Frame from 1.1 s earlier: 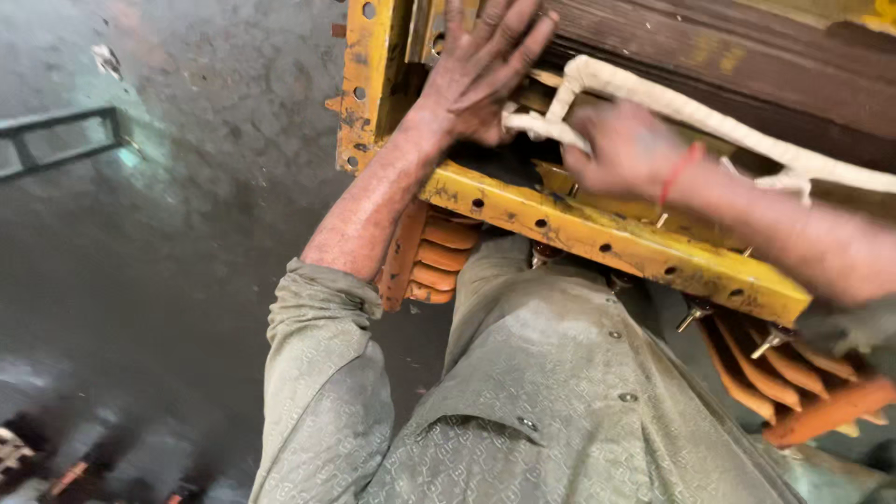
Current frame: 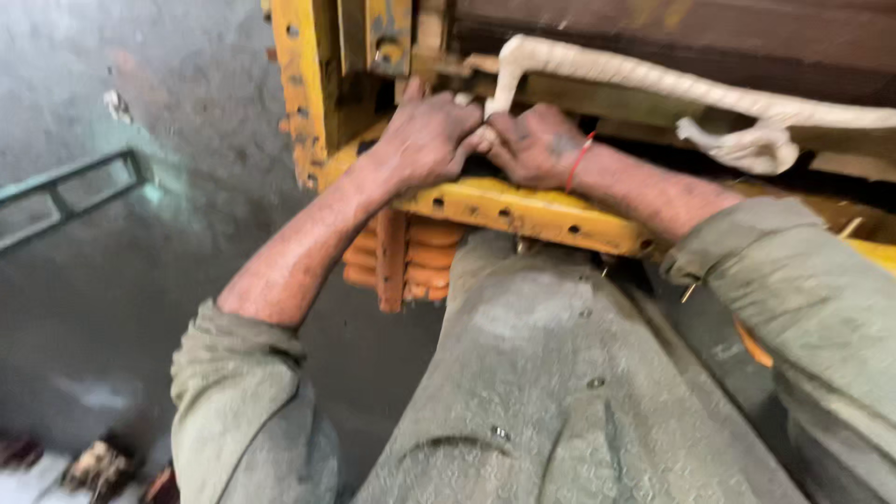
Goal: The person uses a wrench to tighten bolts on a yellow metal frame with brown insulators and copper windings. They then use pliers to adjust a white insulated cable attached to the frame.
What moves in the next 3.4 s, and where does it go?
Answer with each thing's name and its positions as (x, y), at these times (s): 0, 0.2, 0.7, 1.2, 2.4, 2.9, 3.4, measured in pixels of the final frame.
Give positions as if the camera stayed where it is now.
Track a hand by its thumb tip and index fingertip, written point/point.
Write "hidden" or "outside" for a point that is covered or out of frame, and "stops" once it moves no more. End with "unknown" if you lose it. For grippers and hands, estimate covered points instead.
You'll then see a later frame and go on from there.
short white insulated cable with metal lug: (482, 136) (504, 138) (511, 137) (507, 130) (519, 161) (523, 162) (536, 186)
left hand: (485, 130)/(470, 124) (489, 123)/(481, 114) (498, 141)/(486, 132) (499, 141)/(484, 131) (486, 168)/(481, 155) (484, 160)/(505, 133) (508, 154)/(508, 113)
right hand: (483, 138)/(503, 125) (523, 112)/(513, 113) (580, 172)/(570, 152) (582, 192)/(578, 146) (568, 178)/(552, 161) (577, 179)/(561, 174) (591, 196)/(563, 187)

